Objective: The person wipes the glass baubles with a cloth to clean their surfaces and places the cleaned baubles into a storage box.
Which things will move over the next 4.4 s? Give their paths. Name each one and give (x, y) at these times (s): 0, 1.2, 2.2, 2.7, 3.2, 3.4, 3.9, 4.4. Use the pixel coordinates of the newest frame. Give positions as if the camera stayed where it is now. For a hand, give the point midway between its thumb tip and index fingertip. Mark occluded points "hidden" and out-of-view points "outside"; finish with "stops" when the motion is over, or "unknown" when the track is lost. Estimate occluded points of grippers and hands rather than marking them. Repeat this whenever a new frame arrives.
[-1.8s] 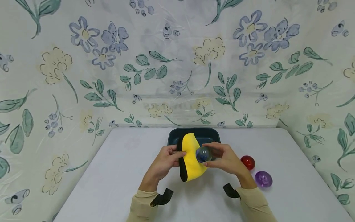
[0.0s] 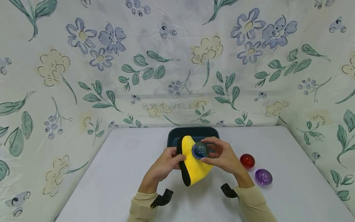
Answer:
blue glass bauble: (200, 150) (203, 155) (199, 152) (200, 151) (204, 153) (204, 154) (203, 157) (199, 159)
right hand: (192, 150) (194, 155) (191, 152) (192, 150) (194, 152) (194, 153) (194, 156) (191, 158)

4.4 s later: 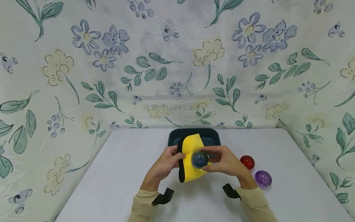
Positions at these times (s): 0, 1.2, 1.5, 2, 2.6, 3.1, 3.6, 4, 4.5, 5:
blue glass bauble: (200, 159) (204, 150) (205, 153) (204, 155) (199, 159) (199, 156) (200, 152) (202, 152) (204, 154) (205, 155)
right hand: (192, 158) (194, 149) (193, 153) (193, 155) (190, 158) (191, 155) (192, 151) (193, 151) (194, 153) (194, 155)

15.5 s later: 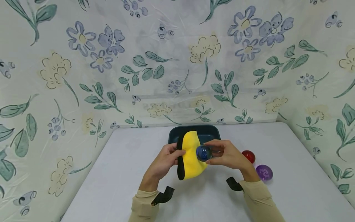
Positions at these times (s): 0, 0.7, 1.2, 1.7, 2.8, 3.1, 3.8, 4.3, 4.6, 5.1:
blue glass bauble: (204, 153) (202, 154) (200, 155) (200, 153) (207, 144) (206, 141) (193, 127) (188, 127) (184, 128) (179, 135)
yellow cloth with black trim: (190, 157) (190, 156) (190, 159) (193, 161) (198, 174) (195, 179) (190, 183) stops
left hand: (178, 148) (177, 148) (178, 150) (179, 152) (183, 162) (179, 169) (169, 177) stops
right hand: (196, 153) (193, 154) (192, 154) (193, 152) (200, 145) (198, 142) (186, 128) (180, 127) (177, 129) (172, 135)

